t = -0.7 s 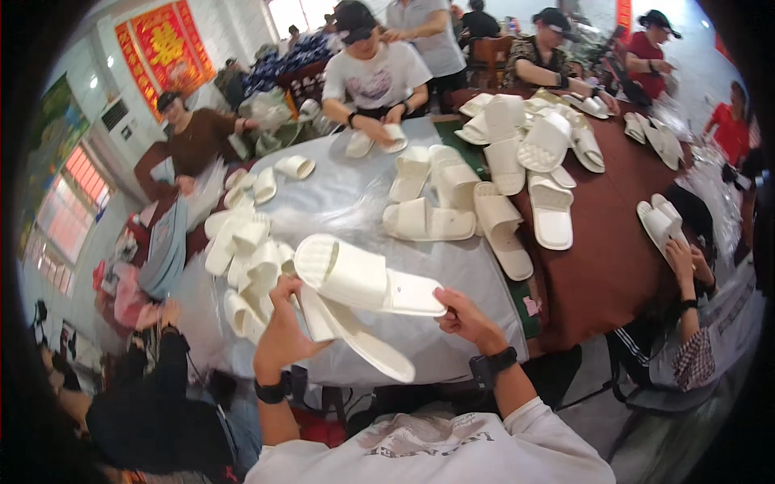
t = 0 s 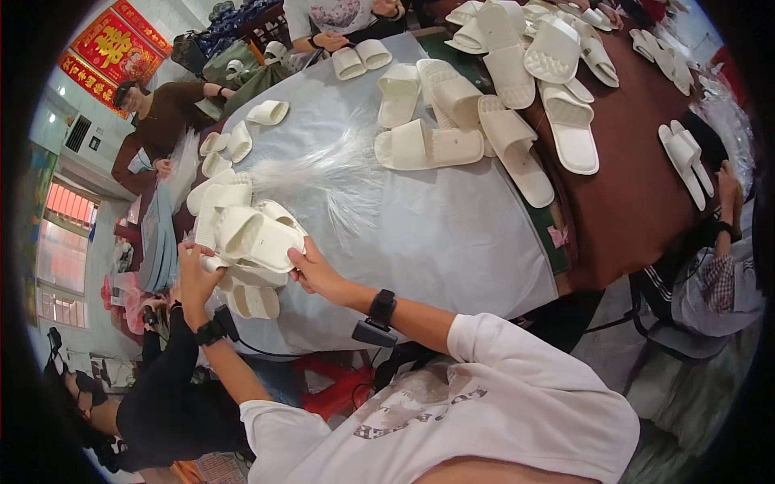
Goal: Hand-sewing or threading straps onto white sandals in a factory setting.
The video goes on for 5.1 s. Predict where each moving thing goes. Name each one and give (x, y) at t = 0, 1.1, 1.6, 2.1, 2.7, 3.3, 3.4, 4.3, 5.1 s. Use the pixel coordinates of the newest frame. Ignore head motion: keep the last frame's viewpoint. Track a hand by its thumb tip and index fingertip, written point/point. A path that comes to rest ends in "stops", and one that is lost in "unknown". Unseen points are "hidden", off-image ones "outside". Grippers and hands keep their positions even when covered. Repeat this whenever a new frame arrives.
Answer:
white slide sandal: (260, 240) (248, 263) stops
white slide sandal: (429, 146) (420, 150) (412, 268) (403, 271) (431, 253) stops
white slide sandal: (455, 99) (455, 99) (455, 99) (428, 196) (430, 202) (441, 191) stops
thin clear plastic tie: hidden hidden hidden hidden hidden hidden hidden (406, 202) (391, 188)
left hand: (221, 270)/(207, 254) (415, 225)/(397, 189) (409, 283)/(387, 234) (411, 288)/(365, 253) (417, 259)/(377, 238) (434, 204)/(435, 197) (421, 197)/(423, 191) (398, 207)/(400, 199) (373, 183)/(381, 181)
right hand: (288, 248)/(287, 248) (416, 151)/(423, 161) (442, 223)/(449, 232) (424, 203)/(435, 205) (446, 205)/(448, 204) (480, 208)/(478, 207) (484, 205)/(484, 205) (452, 206)/(448, 202) (510, 191)/(495, 191)

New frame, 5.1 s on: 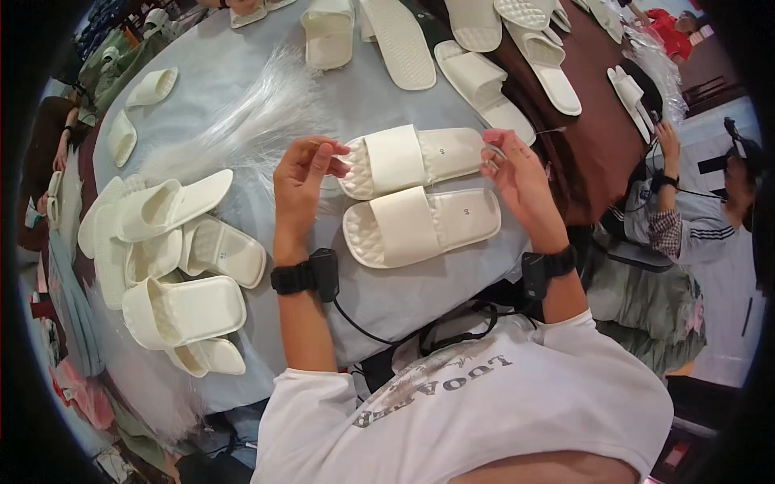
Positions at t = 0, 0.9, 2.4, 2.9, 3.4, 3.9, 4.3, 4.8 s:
white slide sandal: (420, 225) (409, 228) (422, 200) stops
thin clear plastic tie: (351, 150) (435, 185) (368, 180) (361, 158) (360, 142) (358, 150) (365, 146) (366, 147)
left hand: (327, 147)/(334, 143) (363, 221)/(362, 207) (362, 189)/(361, 176) (354, 170)/(355, 158) (343, 150)/(342, 137) (352, 156)/(349, 141) (357, 156)/(357, 142) (358, 157)/(359, 143)
right hand: (504, 139)/(481, 139) (436, 216)/(437, 208) (469, 193)/(463, 179) (364, 172)/(355, 149) (364, 144)/(359, 134) (374, 147)/(364, 141) stops

